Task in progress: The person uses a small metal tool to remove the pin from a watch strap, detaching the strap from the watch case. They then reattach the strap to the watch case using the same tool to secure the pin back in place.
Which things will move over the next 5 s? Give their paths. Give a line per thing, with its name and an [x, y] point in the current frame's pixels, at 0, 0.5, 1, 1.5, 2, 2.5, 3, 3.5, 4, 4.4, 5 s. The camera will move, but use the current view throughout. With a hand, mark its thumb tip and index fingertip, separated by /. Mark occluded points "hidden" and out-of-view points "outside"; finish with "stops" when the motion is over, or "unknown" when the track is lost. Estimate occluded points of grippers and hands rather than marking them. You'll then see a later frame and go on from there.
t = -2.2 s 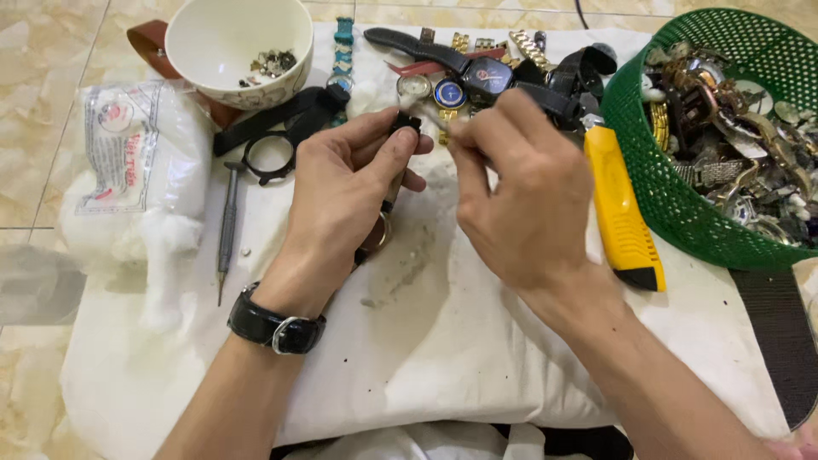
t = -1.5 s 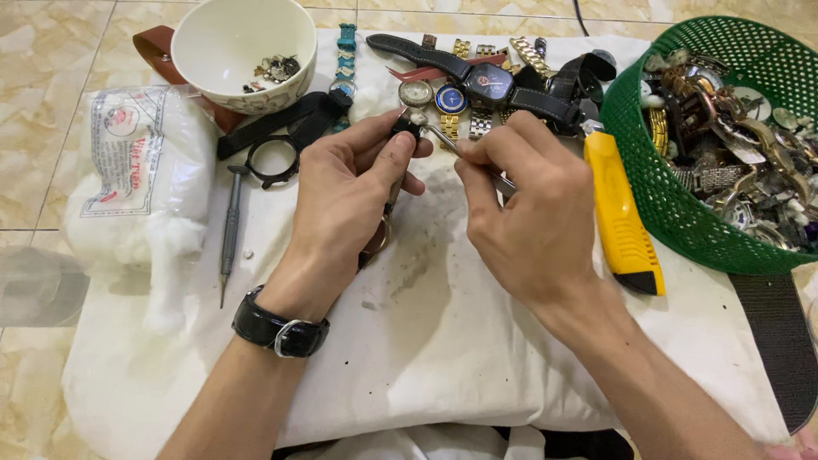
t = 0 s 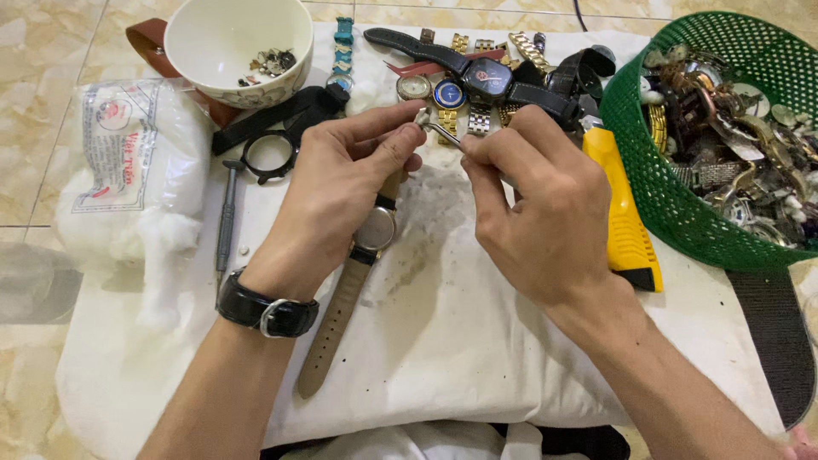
gold watch with black leather strap: [376, 229] [374, 233] [373, 233] [372, 231] [371, 230] [379, 239] [390, 237] [393, 236] [397, 228] [399, 230] [391, 227]
metal tweezers with cotton tip: [465, 148] [461, 142] [454, 154] [456, 142] [454, 144] [469, 165] [461, 159] [458, 165] [444, 179] [438, 174] [445, 187]
left hand: [420, 134]/[428, 109] [417, 138]/[421, 113] [413, 131]/[419, 116] [407, 130]/[414, 114] [410, 130]/[414, 113] [423, 144]/[420, 126] [407, 145]/[405, 120] [405, 148]/[408, 122] [385, 126]/[386, 119] [382, 126]/[382, 127] [371, 126]/[377, 130]
right hand: [474, 147]/[474, 162] [466, 148]/[467, 157] [458, 152]/[460, 161] [462, 143]/[466, 156] [459, 146]/[463, 155] [462, 163]/[463, 165] [455, 158]/[455, 160] [449, 165]/[451, 171] [443, 177]/[444, 180] [439, 182]/[433, 181] [452, 188]/[447, 193]

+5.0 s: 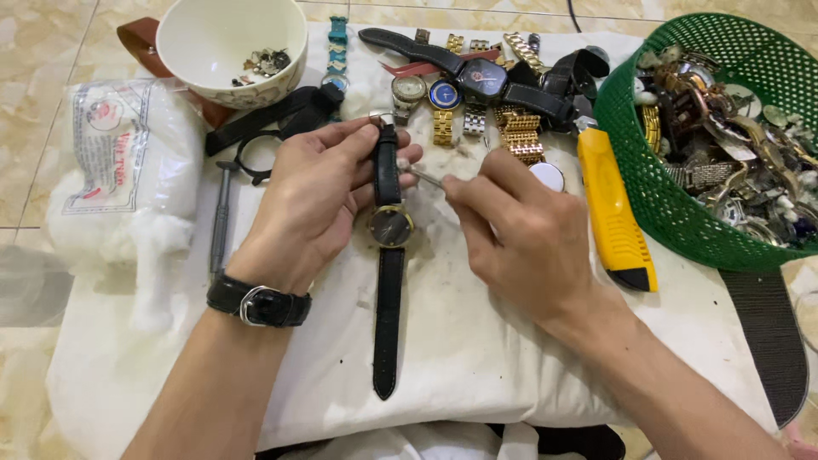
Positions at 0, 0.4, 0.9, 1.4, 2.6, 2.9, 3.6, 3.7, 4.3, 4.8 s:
gold watch with black leather strap: [390, 226] [389, 229] [386, 227] [406, 208] [426, 152] [446, 98] [416, 111] [417, 119] [418, 121] [418, 131]
metal tweezers with cotton tip: [445, 187] [433, 197] [442, 174] [441, 201] [461, 160] [468, 91] [486, 138] [493, 135] [472, 138] [469, 147]
left hand: [371, 124]/[376, 128] [375, 127]/[385, 130] [376, 126]/[386, 130] [354, 116]/[358, 114] [364, 125]/[366, 86] [415, 95]/[457, 100] [403, 82]/[443, 121] [408, 84]/[424, 129] [401, 85]/[420, 124] [408, 95]/[453, 114]
right hand: [452, 187]/[447, 192] [433, 195]/[433, 202] [449, 183]/[449, 185] [444, 209]/[445, 208] [444, 165]/[448, 144] [464, 113]/[474, 96] [487, 144]/[500, 143] [491, 143]/[503, 146] [468, 136]/[463, 132] [469, 155]/[457, 146]

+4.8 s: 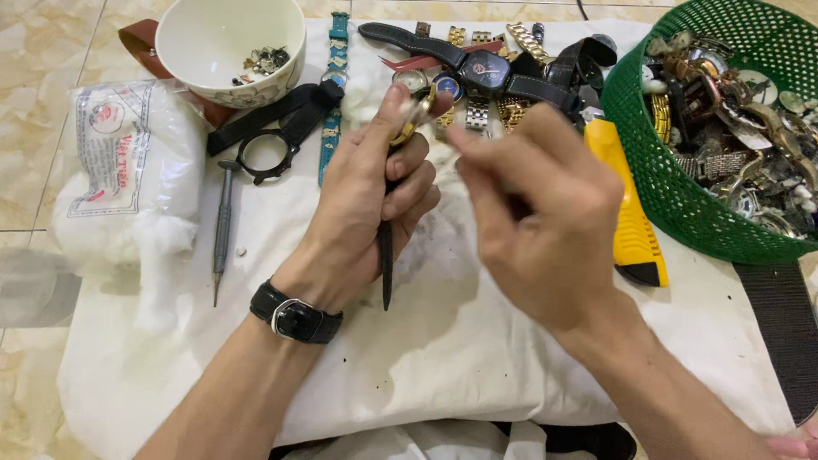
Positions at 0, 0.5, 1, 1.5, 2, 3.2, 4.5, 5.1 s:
gold watch with black leather strap: [409, 124] [404, 137] [408, 134] [421, 141] [420, 144] [412, 147] [405, 137] [404, 132]
metal tweezers with cotton tip: [460, 138] [447, 150] [472, 141] [477, 144] [467, 148] [437, 170] [424, 169] [421, 166]
left hand: [397, 86]/[445, 105] [402, 100]/[449, 116] [406, 100]/[397, 146] [416, 107]/[419, 131] [407, 109]/[412, 141] [399, 114]/[400, 156] [388, 115]/[395, 190] [385, 116]/[424, 134]
right hand: [461, 147]/[448, 137] [455, 161]/[443, 150] [477, 153]/[468, 135] [483, 145]/[467, 137] [472, 154]/[459, 155] [457, 176]/[448, 172] [444, 181]/[429, 176] [441, 175]/[427, 172]

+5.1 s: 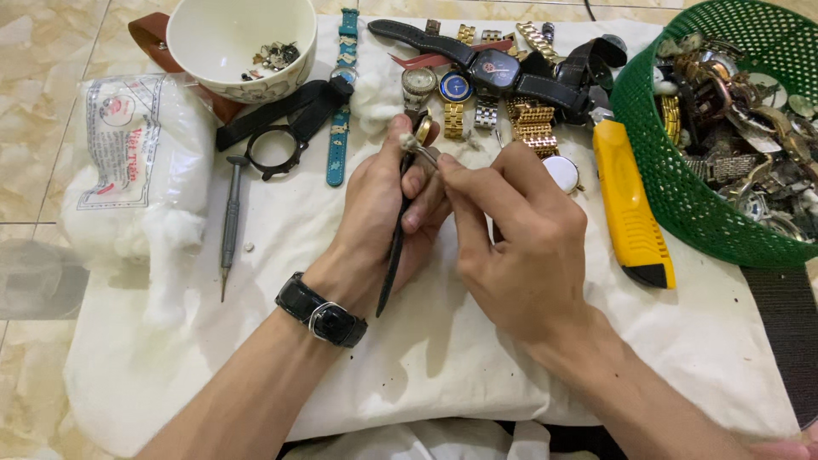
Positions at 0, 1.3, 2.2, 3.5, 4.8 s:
metal tweezers with cotton tip: [438, 165] [462, 130] [447, 155] [505, 158] [507, 136]
left hand: [401, 115]/[439, 134] [433, 136]/[449, 140] [444, 160]/[417, 190] [442, 114]/[453, 123] [452, 124]/[463, 113]
right hand: [458, 175]/[444, 172] [470, 140]/[459, 131] [458, 156]/[442, 149] [497, 155]/[483, 139] [501, 128]/[520, 137]

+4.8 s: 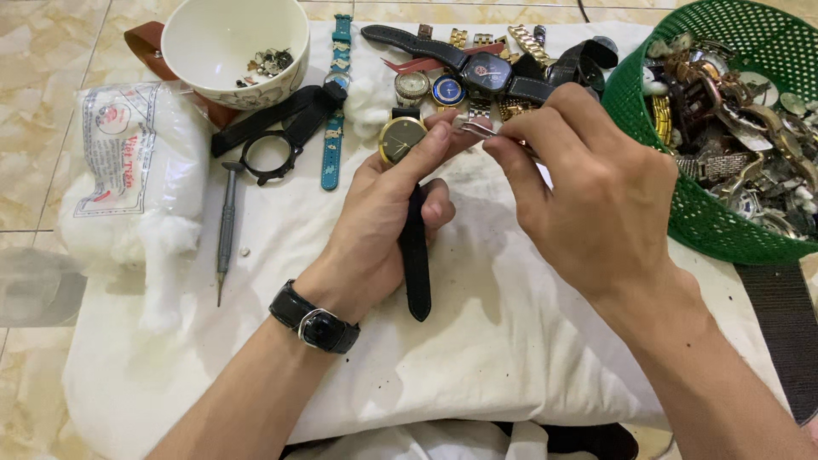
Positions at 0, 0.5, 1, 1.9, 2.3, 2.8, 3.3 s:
gold watch with black leather strap: [403, 141] [401, 146] [410, 144] [417, 144] [440, 151] [457, 165] [450, 173]
metal tweezers with cotton tip: [498, 137] [456, 140] [449, 127] [456, 131] [475, 108] [494, 152] [489, 173]
left hand: [443, 125]/[455, 114] [377, 113]/[434, 156] [379, 106]/[418, 169] [382, 107]/[421, 168] [404, 102]/[458, 162] [434, 129]/[454, 178] [410, 143]/[420, 147]
right hand: [492, 129]/[512, 137] [465, 142]/[480, 152] [449, 133]/[471, 140] [459, 134]/[475, 141] [485, 108]/[481, 125] [497, 120]/[483, 144] [481, 135]/[473, 159]

